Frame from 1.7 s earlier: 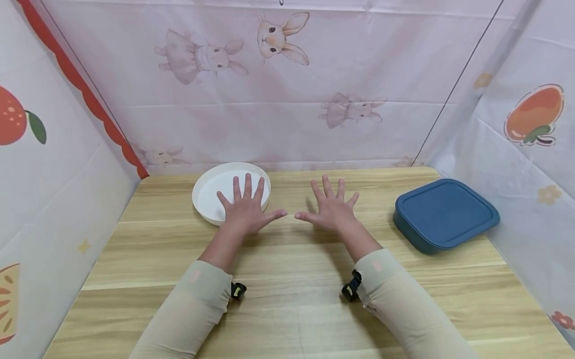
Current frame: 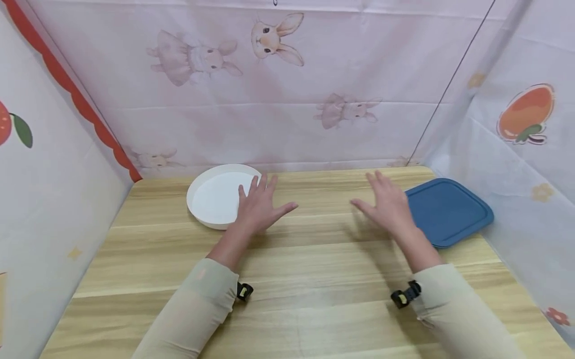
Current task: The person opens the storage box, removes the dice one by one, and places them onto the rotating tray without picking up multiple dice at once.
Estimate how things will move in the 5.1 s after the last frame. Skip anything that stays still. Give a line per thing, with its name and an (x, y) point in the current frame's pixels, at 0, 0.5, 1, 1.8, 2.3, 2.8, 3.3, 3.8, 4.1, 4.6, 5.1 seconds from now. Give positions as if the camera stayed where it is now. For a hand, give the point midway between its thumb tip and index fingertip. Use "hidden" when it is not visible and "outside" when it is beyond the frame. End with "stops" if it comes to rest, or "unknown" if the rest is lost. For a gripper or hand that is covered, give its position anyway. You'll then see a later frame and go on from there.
blue storage box: (440, 220) (433, 221) (429, 219) (356, 208) (339, 201) (330, 197) stops
blue box lid: (444, 210) (438, 210) (433, 208) (356, 197) (339, 191) (331, 187) stops
left hand: (283, 188) (321, 187) (340, 193) (329, 200) (318, 202) (309, 198) (309, 196) (303, 203) stops
right hand: (355, 186) (453, 200) (452, 207) (370, 187) (353, 181) (349, 178) (351, 178) (330, 191) (310, 214) stops

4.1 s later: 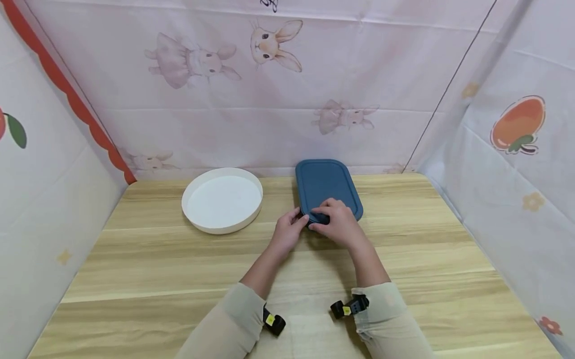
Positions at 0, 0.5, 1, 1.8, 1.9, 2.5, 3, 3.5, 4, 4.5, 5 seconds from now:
blue box lid: (328, 190) (329, 189) (328, 189) (328, 189) (328, 190) (329, 188) (339, 170) (388, 182) (387, 197) (380, 204) (378, 203)
left hand: (300, 210) (301, 211) (299, 211) (300, 212) (300, 212) (301, 211) (313, 222) (313, 222) (313, 222) (313, 223) (312, 218)
right hand: (307, 219) (307, 220) (307, 219) (307, 218) (307, 218) (309, 213) (347, 191) (412, 197) (412, 215) (405, 225) (358, 203)

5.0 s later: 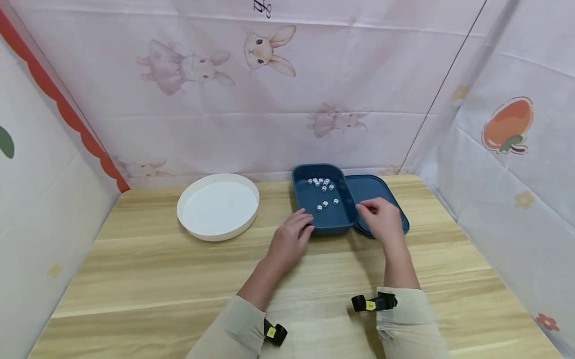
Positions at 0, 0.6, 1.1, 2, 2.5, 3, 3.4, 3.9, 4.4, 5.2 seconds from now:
small white die: (319, 207) (319, 207) (319, 207) (319, 207) (318, 208) (314, 206) (284, 183) (220, 212) (206, 224) (206, 224)
left hand: (309, 221) (210, 206) (183, 213) stops
right hand: (354, 206) (327, 219) (327, 220) (320, 207) (314, 210) (310, 204) (279, 185) (215, 213) (206, 221) (313, 189)

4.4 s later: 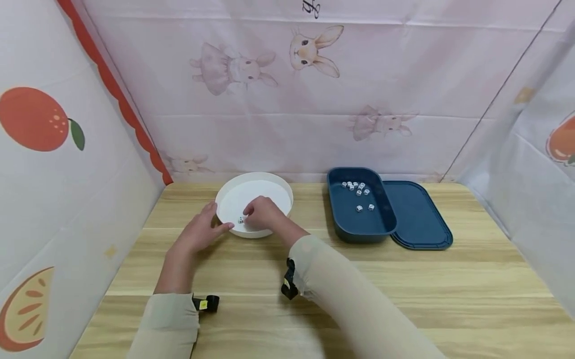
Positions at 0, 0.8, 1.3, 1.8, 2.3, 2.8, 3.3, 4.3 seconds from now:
small white die: (359, 207) (359, 207) (359, 207) (358, 208) (353, 203) (346, 194) (327, 190) (256, 216)
right hand: (242, 217) (349, 193) (355, 206) (353, 206) (348, 204) (341, 196) (321, 192) (253, 218)

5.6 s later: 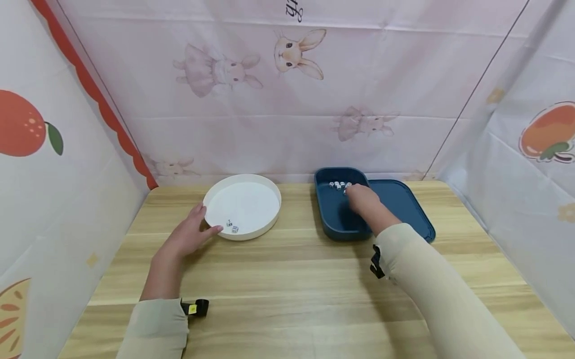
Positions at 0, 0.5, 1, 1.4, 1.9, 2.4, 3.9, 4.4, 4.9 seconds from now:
small white die: hidden hidden hidden hidden (312, 182) (252, 205) (241, 225) stops
right hand: (345, 199) (345, 203) (345, 205) (343, 206) (307, 183) (248, 207) (317, 180) (343, 190) (340, 197)

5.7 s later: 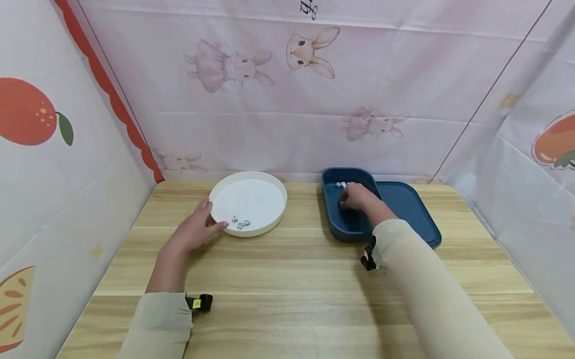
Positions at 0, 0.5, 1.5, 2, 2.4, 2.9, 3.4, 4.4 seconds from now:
small white die: (341, 203) (331, 189) (257, 208) (255, 215) (253, 221) stops
right hand: (336, 203) (325, 191) (252, 210) (250, 216) (250, 217) (263, 205) (326, 176) (345, 193)

